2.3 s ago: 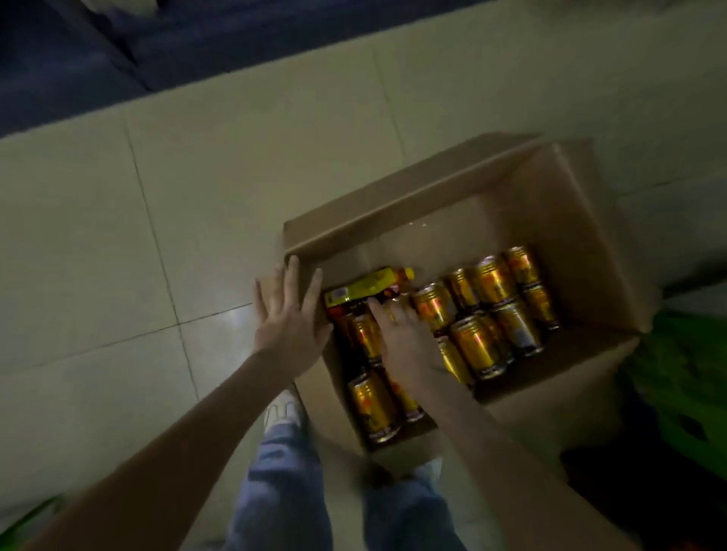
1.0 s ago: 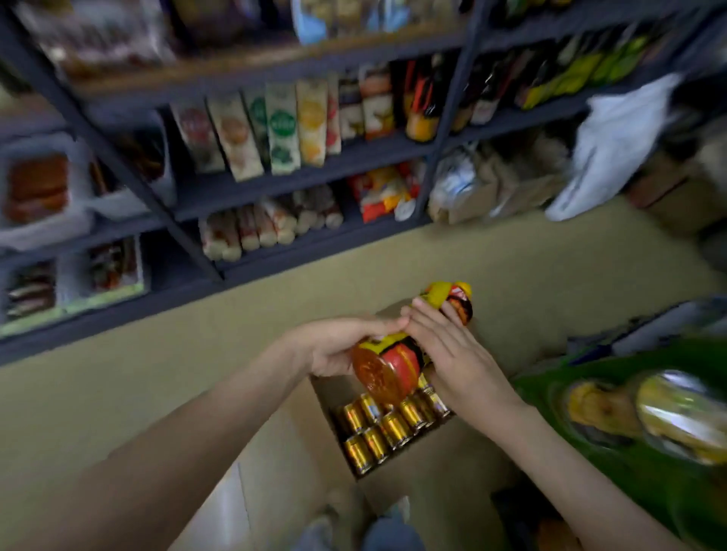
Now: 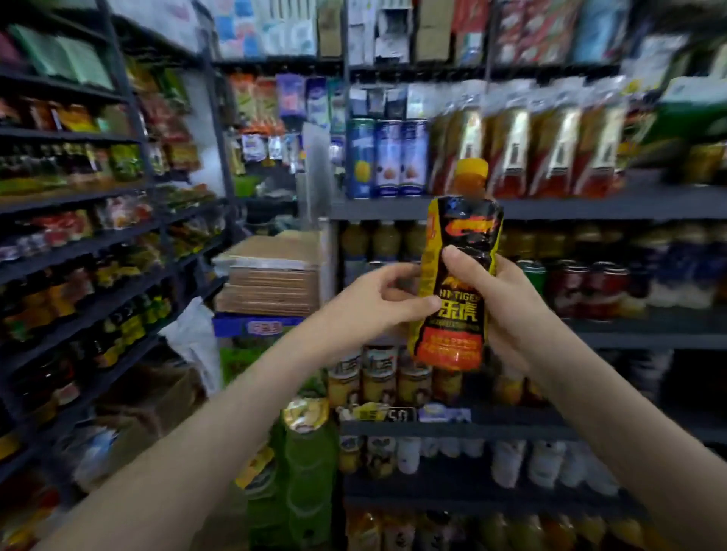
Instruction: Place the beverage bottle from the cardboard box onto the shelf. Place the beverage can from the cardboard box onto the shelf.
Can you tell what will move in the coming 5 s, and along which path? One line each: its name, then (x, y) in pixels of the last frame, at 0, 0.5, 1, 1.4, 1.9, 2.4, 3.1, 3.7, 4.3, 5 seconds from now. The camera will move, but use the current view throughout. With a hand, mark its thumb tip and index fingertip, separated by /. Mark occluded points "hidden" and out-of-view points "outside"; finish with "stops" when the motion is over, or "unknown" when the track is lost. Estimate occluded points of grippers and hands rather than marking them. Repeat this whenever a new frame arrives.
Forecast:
Hi-Tiger bottle with yellow cap: (460, 273) outside (695, 130) (651, 140) (655, 139) hidden hidden hidden hidden hidden
left hand: (440, 302)/(431, 275) outside/(724, 171) (612, 165)/(625, 113) (612, 169)/(613, 118) (616, 169)/(596, 136) (461, 352)/(427, 328) outside outside outside outside
right hand: (445, 258)/(432, 252) outside/(718, 161) (670, 136)/(691, 113) (618, 176)/(677, 105) (629, 175)/(680, 109) (473, 337)/(456, 303) outside/(177, 524) outside outside outside

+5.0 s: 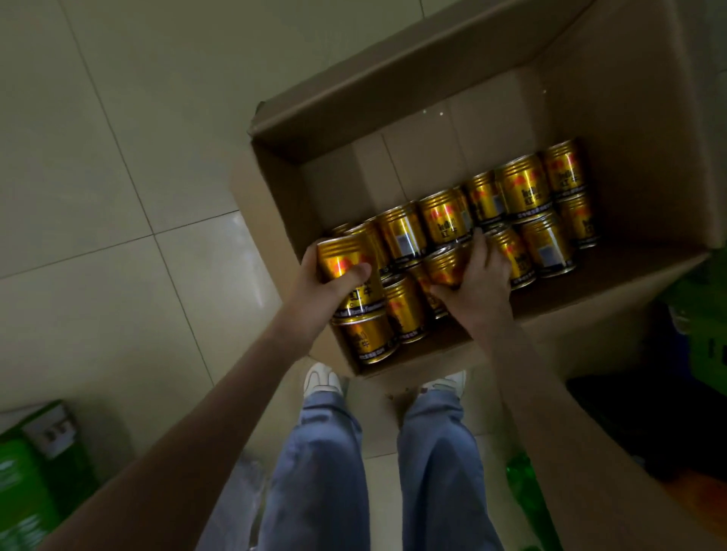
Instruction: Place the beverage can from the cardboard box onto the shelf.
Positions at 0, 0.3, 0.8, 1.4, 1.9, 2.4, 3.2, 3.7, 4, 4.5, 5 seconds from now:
gold Red Bull can: (350, 276) (332, 309) hidden hidden hidden hidden hidden hidden hidden hidden hidden
gold Red Bull can: (448, 270) (461, 262) hidden hidden hidden hidden hidden hidden hidden hidden hidden
left hand: (368, 267)/(349, 244) (359, 304)/(336, 259) unknown

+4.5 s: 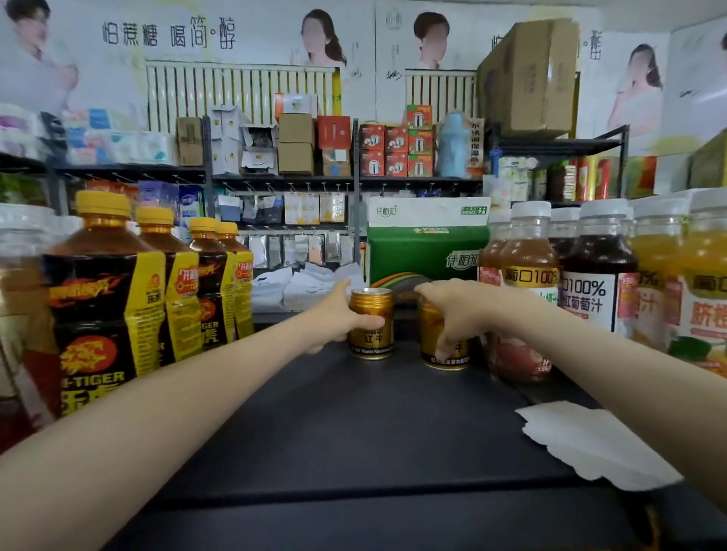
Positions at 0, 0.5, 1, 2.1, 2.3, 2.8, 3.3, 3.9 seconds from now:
gold Red Bull can: (371, 323) (363, 325) (375, 324) (390, 319) (388, 327) (388, 327) hidden hidden
gold Red Bull can: (444, 329) (425, 335) (451, 331) (447, 331) (449, 330) (449, 330) hidden hidden
left hand: (386, 321)/(363, 285) (375, 320)/(374, 290) (386, 320)/(386, 289) (382, 333)/(377, 295) (370, 355)/(361, 321) outside unknown
right hand: (434, 354)/(411, 282) (422, 357)/(388, 289) (424, 350)/(438, 299) (440, 352)/(419, 278) (412, 387)/(399, 316) outside unknown

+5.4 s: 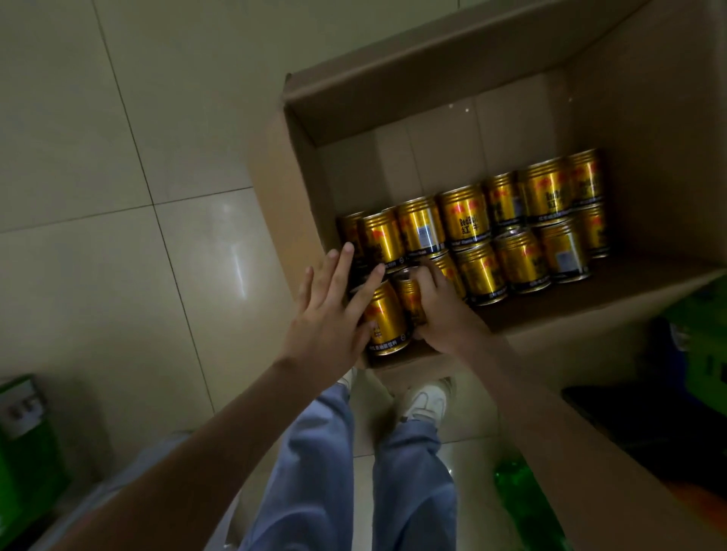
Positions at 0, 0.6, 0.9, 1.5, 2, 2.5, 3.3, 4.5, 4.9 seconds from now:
gold Red Bull can: (384, 318) (384, 318) (387, 310) (304, 302) (302, 319) hidden hidden hidden hidden
left hand: (372, 315)/(371, 265) (396, 316)/(414, 263) (400, 320)/(402, 256) (324, 306)/(324, 291) (320, 322)/(320, 299) unknown
right hand: (413, 329)/(406, 272) (408, 304)/(408, 266) (423, 310)/(424, 273) (397, 284)/(415, 254) (393, 314)/(433, 277) unknown

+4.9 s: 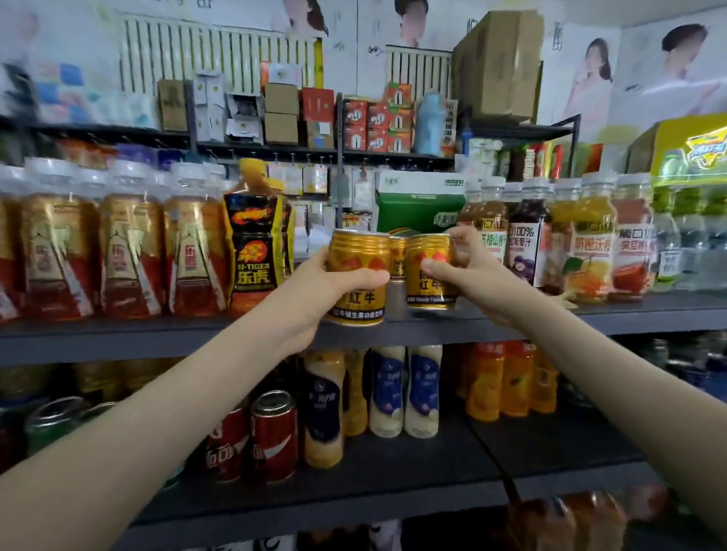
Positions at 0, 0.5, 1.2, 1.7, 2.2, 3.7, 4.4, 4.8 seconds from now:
gold Red Bull can: (358, 277) (364, 277) (359, 253) (367, 254) (367, 260) (372, 254) hidden hidden
gold Red Bull can: (432, 272) (422, 274) (417, 265) (412, 265) (409, 262) (405, 257) hidden hidden
left hand: (397, 276)/(375, 251) (395, 273)/(364, 254) (384, 253)/(360, 235) (388, 254)/(366, 243) (379, 259)/(367, 223) (383, 274)/(379, 253) outside unknown
right hand: (415, 264)/(434, 238) (422, 277)/(402, 237) (407, 269)/(393, 231) (412, 270)/(400, 236) (396, 267)/(407, 240) (395, 277)/(389, 234) outside unknown

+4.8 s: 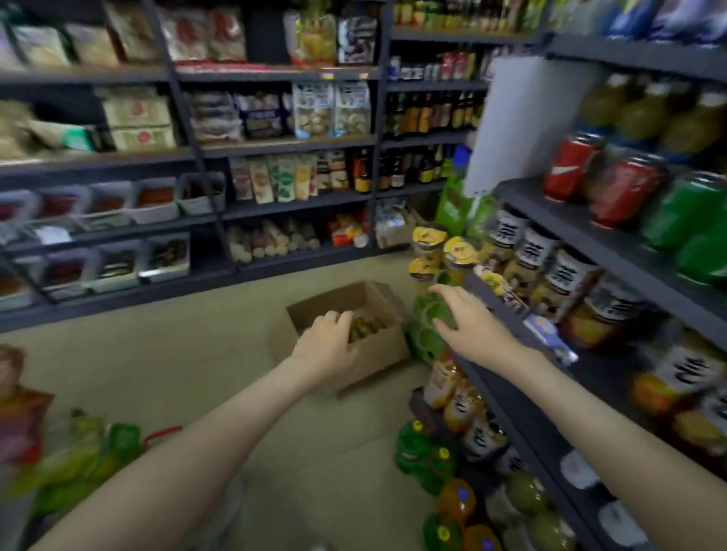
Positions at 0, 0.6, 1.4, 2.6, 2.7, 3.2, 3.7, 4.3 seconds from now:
gold Red Bull can: hidden hidden (334, 332) (307, 327) (308, 325) (315, 250) (365, 167) (618, 183)
gold Red Bull can: hidden hidden (335, 319) (336, 331) (337, 331) (339, 247) (384, 165) (690, 165)
left hand: (359, 343)/(352, 308) (301, 287)/(297, 277) (332, 330)/(330, 320) (311, 320)/(306, 328) (313, 318)/(307, 326) (318, 243)/(320, 254) (369, 165)/(378, 180) (630, 181)/(645, 178)
right hand: (431, 314)/(426, 282) (365, 282)/(365, 264) (358, 324)/(360, 312) (330, 337)/(341, 327) (331, 336)/(341, 328) (331, 251)/(347, 246) (374, 176)/(398, 157) (635, 176)/outside

